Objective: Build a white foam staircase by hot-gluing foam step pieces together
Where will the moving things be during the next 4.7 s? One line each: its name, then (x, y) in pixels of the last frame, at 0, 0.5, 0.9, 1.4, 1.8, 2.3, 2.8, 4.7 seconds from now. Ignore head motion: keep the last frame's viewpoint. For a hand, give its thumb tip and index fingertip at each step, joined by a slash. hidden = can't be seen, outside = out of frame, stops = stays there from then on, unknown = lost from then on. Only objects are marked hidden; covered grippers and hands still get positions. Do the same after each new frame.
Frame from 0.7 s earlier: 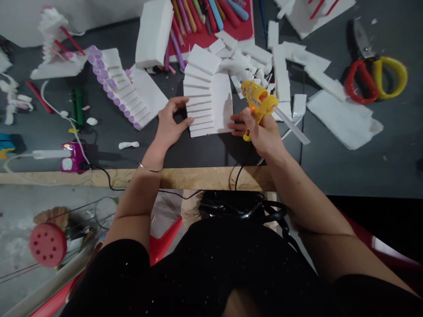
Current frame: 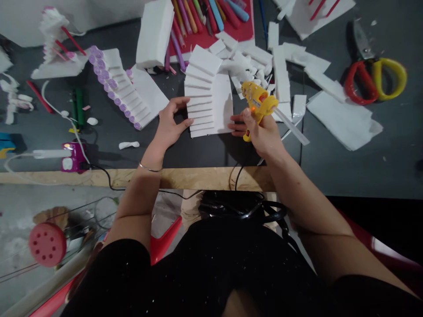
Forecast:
yellow hot glue gun: (258, 103) (257, 103) (256, 103) (255, 103) (256, 105) (255, 104) (261, 103) (229, 49)
left hand: (196, 121)/(188, 101) (196, 121)/(188, 102) (201, 129)/(179, 98) (199, 129)/(195, 115) (201, 138)/(208, 128) (204, 138)/(208, 127) (205, 138)/(207, 127) (217, 83)/(213, 107)
right hand: (243, 107)/(235, 114) (242, 107)/(236, 116) (241, 107)/(236, 116) (241, 108)/(235, 115) (242, 107)/(235, 115) (242, 107)/(234, 114) (248, 106)/(239, 116) (227, 80)/(205, 82)

